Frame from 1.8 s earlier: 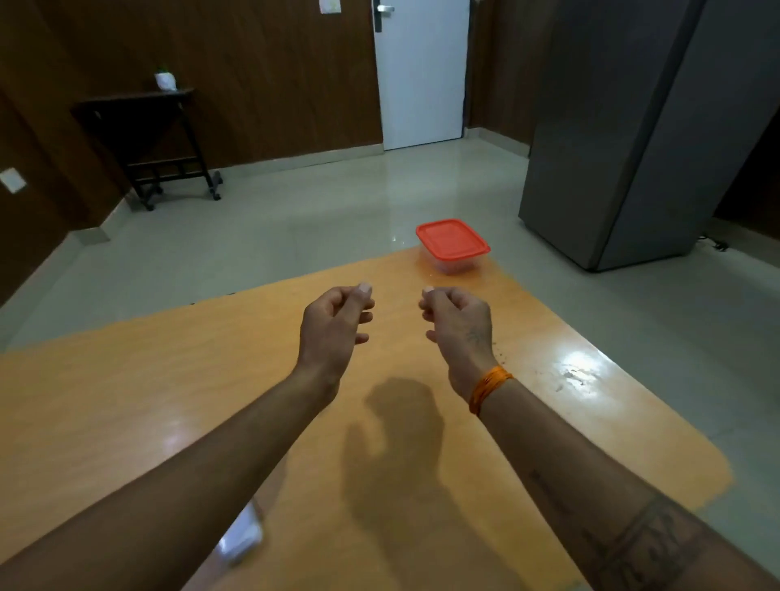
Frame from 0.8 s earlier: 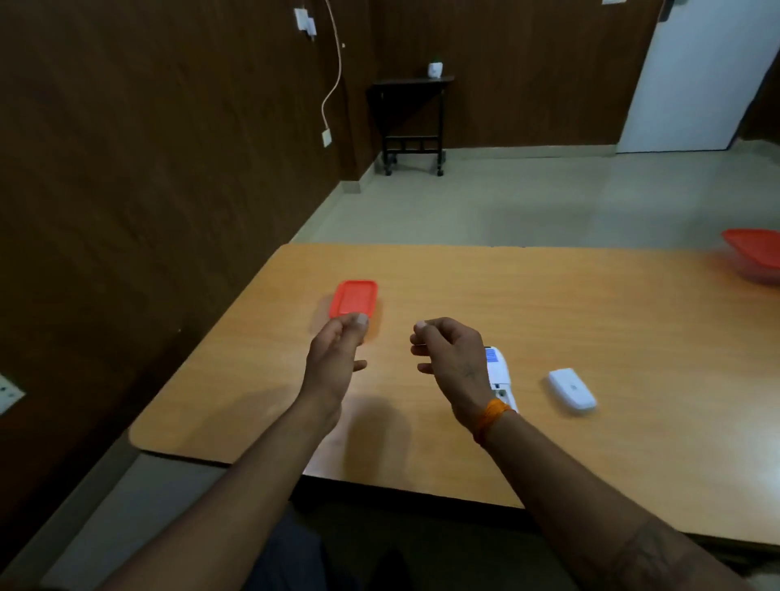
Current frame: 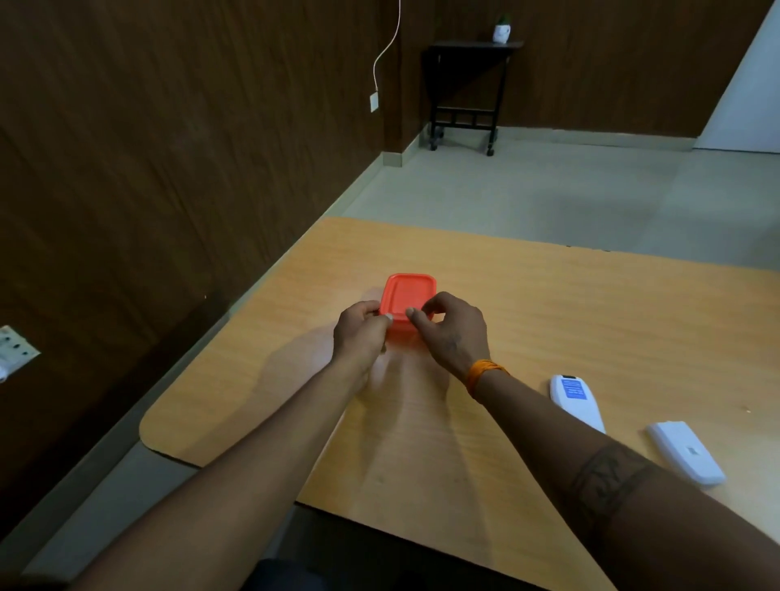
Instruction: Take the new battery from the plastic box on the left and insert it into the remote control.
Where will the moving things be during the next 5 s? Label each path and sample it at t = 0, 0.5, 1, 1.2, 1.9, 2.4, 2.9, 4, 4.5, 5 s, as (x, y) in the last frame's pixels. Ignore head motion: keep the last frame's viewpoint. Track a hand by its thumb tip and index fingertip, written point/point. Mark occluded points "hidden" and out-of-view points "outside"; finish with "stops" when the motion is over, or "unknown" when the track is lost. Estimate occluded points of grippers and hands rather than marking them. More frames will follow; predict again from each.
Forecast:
small clear plastic box: (407, 319) (471, 364) (518, 413) (502, 411) (511, 417) (482, 396) (416, 400) (407, 410) stops
small red rectangular lid: (407, 297) (477, 347) (524, 398) (514, 393) (542, 383) (544, 345) (498, 381) (491, 401) stops
blue battery: hidden hidden hidden hidden (547, 436) (517, 414) (445, 404) (428, 400) (412, 393) (458, 397)
left hand: (390, 318)/(397, 309) (449, 371)/(414, 327) (557, 454)/(490, 375) (557, 435)/(473, 365) (560, 446)/(492, 381) (526, 425)/(456, 370) (458, 425)/(376, 374) (401, 500)/(346, 388) (398, 497)/(347, 387) (433, 458)/(363, 363)
right hand: (411, 308)/(423, 312) (528, 349)/(517, 344) (583, 381)/(571, 383) (546, 429)/(549, 405) (580, 397)/(569, 395) (571, 363)/(566, 351) (533, 373)/(533, 373) (422, 396)/(430, 385) (412, 383)/(426, 379) (463, 398)/(463, 400)

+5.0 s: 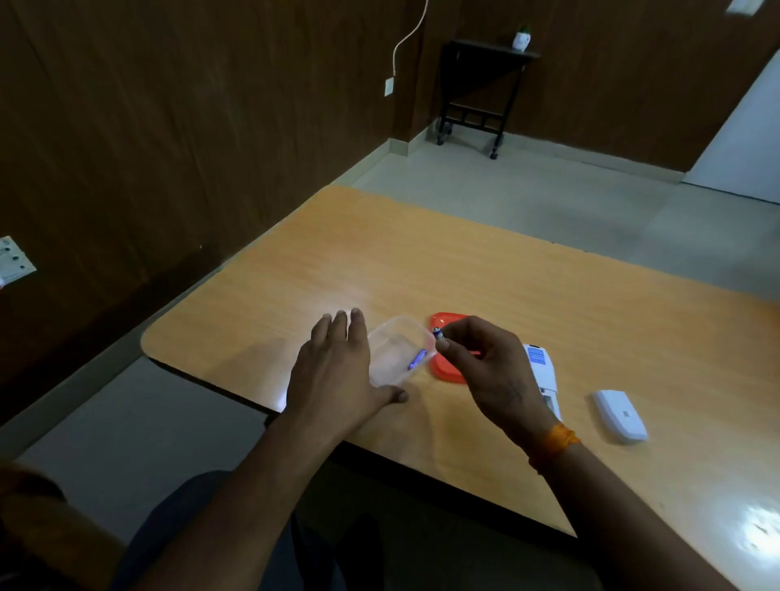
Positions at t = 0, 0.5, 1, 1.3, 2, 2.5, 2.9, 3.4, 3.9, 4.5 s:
blue battery: (438, 334) (580, 391) (545, 409) (541, 411) stops
blue battery: (417, 359) (417, 359) (417, 359) (417, 359) (417, 359) (417, 359) (414, 365) (402, 355) (426, 328) (568, 388)
left hand: (408, 389)/(356, 304) (538, 452)/(517, 410) (547, 436)/(510, 414) (535, 435)/(508, 415) (534, 447)/(510, 395) (463, 493)/(464, 406) (442, 479)/(436, 403) (441, 475)/(434, 401) (448, 465)/(430, 410) (551, 459)/(525, 395)
right hand: (440, 340)/(441, 343) (583, 380)/(582, 373) (547, 398)/(551, 392) (541, 399)/(542, 392) (543, 396)/(544, 393) (443, 355)/(434, 345) (415, 352)/(406, 346) (403, 350)/(402, 343) (430, 337)/(428, 329) (574, 390)/(571, 385)

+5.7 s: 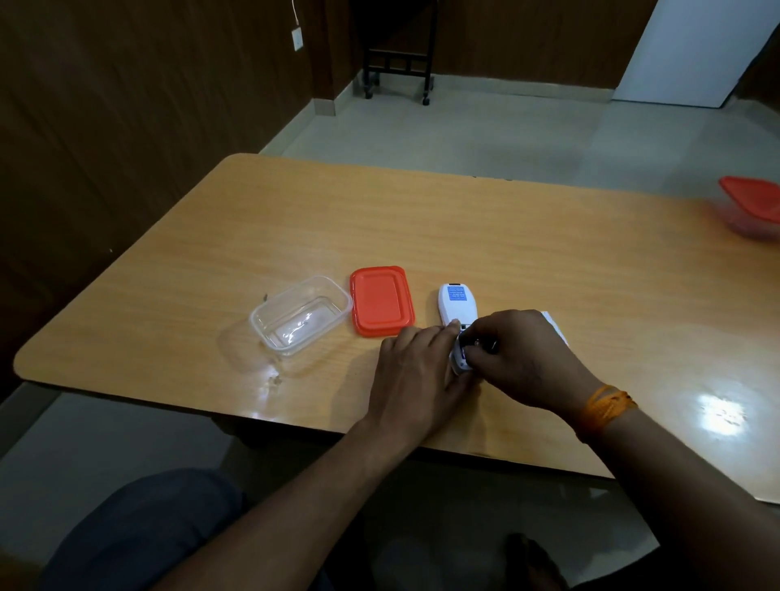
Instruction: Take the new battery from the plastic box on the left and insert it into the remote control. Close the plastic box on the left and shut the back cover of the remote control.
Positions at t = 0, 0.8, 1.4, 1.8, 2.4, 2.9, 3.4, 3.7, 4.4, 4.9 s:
white remote control: (459, 323) (459, 323) (459, 323) (459, 323) (459, 323) (461, 326) (464, 325) (462, 325) (498, 315) (488, 308)
white battery cover: (553, 327) (546, 327) (540, 327) (500, 331) (470, 348) (467, 346) (468, 347) (468, 347) hidden hidden
left hand: (472, 363)/(454, 322) (476, 369)/(454, 324) (473, 379)/(451, 319) (473, 379)/(450, 303) (452, 376)/(450, 307) (458, 380)/(455, 307) (462, 386)/(455, 309) (457, 382)/(449, 311) (459, 391)/(442, 324) (444, 397)/(428, 337)
right hand: (470, 342)/(461, 346) (467, 350)/(478, 348) (526, 342)/(549, 328) (493, 340)/(508, 321) (453, 352)/(474, 332) (450, 353)/(463, 331) (454, 356)/(463, 320) (445, 359)/(471, 337) (466, 328)/(512, 305) (472, 318)/(504, 301)

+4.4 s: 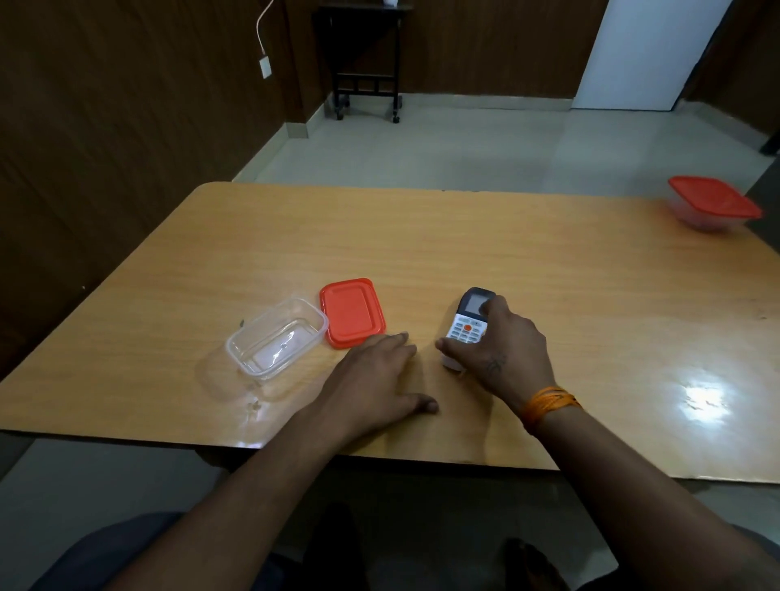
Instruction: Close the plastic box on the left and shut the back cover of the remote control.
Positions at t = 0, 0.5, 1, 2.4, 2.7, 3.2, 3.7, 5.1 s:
small clear plastic box: (277, 339) (277, 339) (277, 339) (277, 339) (277, 339) (281, 354) (283, 320) (85, 341)
small red rectangular lid: (352, 312) (352, 312) (357, 323) (297, 303) (289, 319) (292, 330) (293, 304) (119, 321)
left hand: (437, 400)/(417, 336) (422, 407)/(403, 349) (354, 406)/(329, 379) (260, 280)/(266, 305) (257, 302)/(255, 297) (259, 314)/(258, 315) (248, 287)/(262, 306) (36, 338)/(43, 325)
right hand: (439, 337)/(482, 312) (443, 327)/(473, 309) (359, 368)/(368, 340) (304, 312)/(318, 326) (296, 323)/(311, 333) (292, 327)/(309, 343) (301, 265)/(293, 310) (115, 317)/(118, 328)

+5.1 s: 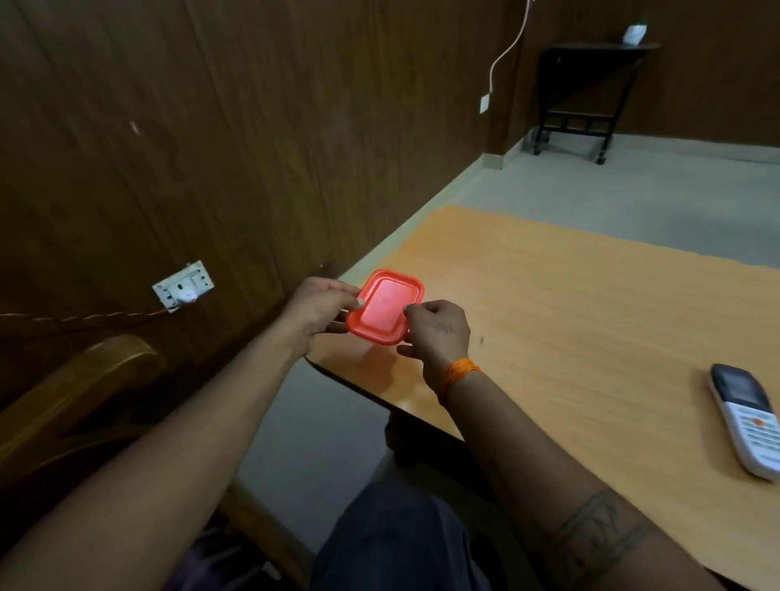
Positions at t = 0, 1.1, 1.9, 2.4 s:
small clear plastic box: (384, 318) hidden (355, 327) (355, 327)
small red rectangular lid: (385, 306) (323, 311) stops
white remote control: (748, 419) (748, 419) (760, 422) (720, 361)
left hand: (360, 307)/(365, 298) (391, 289)/(390, 280) (747, 436)/(723, 421) (693, 370)/(697, 359)
right hand: (412, 307)/(410, 316) (447, 299)/(439, 319) outside (747, 378)/(735, 382)

